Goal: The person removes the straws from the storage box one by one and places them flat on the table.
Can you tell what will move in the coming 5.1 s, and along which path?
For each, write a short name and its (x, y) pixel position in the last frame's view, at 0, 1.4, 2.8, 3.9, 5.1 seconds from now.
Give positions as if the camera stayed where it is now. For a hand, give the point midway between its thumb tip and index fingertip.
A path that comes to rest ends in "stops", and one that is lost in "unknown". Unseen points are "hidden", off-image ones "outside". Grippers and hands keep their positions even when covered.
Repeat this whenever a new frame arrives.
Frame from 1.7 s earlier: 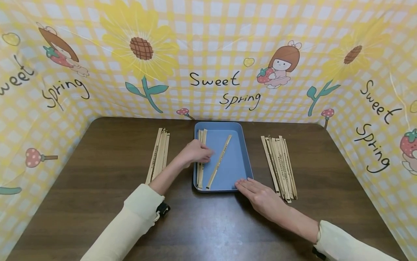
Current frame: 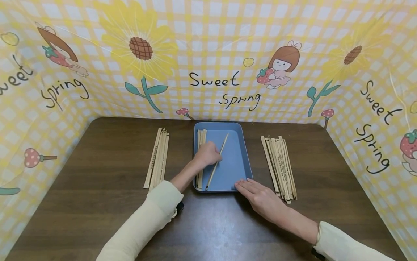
paper-wrapped straw: (218, 161) (168, 153) (155, 158) hidden hidden
paper-wrapped straw: (202, 159) (202, 159) (202, 159) (202, 159) (211, 158)
left hand: (210, 158) (163, 151) (148, 155) (192, 144) (202, 155)

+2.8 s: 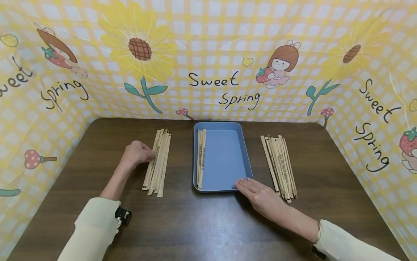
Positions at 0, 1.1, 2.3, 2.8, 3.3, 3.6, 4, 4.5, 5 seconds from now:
paper-wrapped straw: (203, 159) (203, 159) (211, 158) (212, 159) (212, 159) (209, 153) (199, 150) (180, 151) (166, 154)
left hand: (148, 156) (192, 144) (202, 154) (204, 155) (203, 154) (199, 148) (193, 146) (176, 144) (162, 146)

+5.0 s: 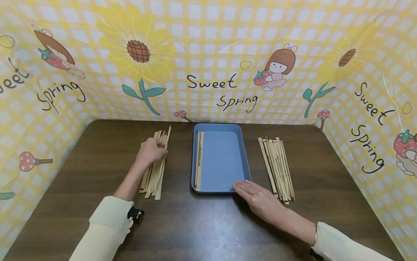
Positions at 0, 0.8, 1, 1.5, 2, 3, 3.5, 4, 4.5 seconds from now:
paper-wrapped straw: (164, 156) (154, 160) (154, 160) hidden hidden hidden hidden hidden hidden
paper-wrapped straw: (200, 160) (200, 160) (200, 160) (200, 160) (200, 160) (202, 161) (209, 162) (215, 163) (217, 165)
left hand: (160, 148) (151, 151) (152, 152) (164, 146) (187, 142) (201, 152) (208, 153) (205, 159) (211, 164)

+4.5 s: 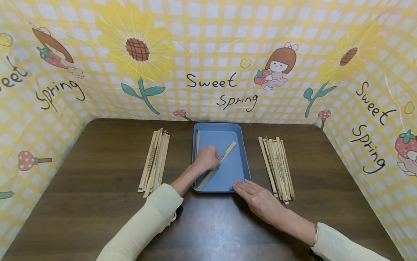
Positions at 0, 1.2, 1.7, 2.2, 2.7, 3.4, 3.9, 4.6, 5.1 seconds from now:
paper-wrapped straw: (217, 165) (184, 150) (165, 153) (156, 158) (155, 158) hidden hidden hidden hidden
left hand: (210, 163) (178, 144) (159, 148) (150, 153) (149, 153) (176, 142) (197, 148) (203, 147) (204, 151)

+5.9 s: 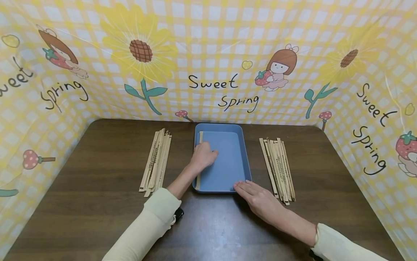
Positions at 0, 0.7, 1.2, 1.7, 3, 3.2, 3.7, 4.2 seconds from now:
paper-wrapped straw: (199, 160) (209, 162) (215, 163) (218, 165) (192, 149) (185, 149) (168, 153) (158, 156)
left hand: (206, 152) (201, 152) (211, 156) (212, 162) (186, 145) (178, 144) (162, 149) (151, 152)

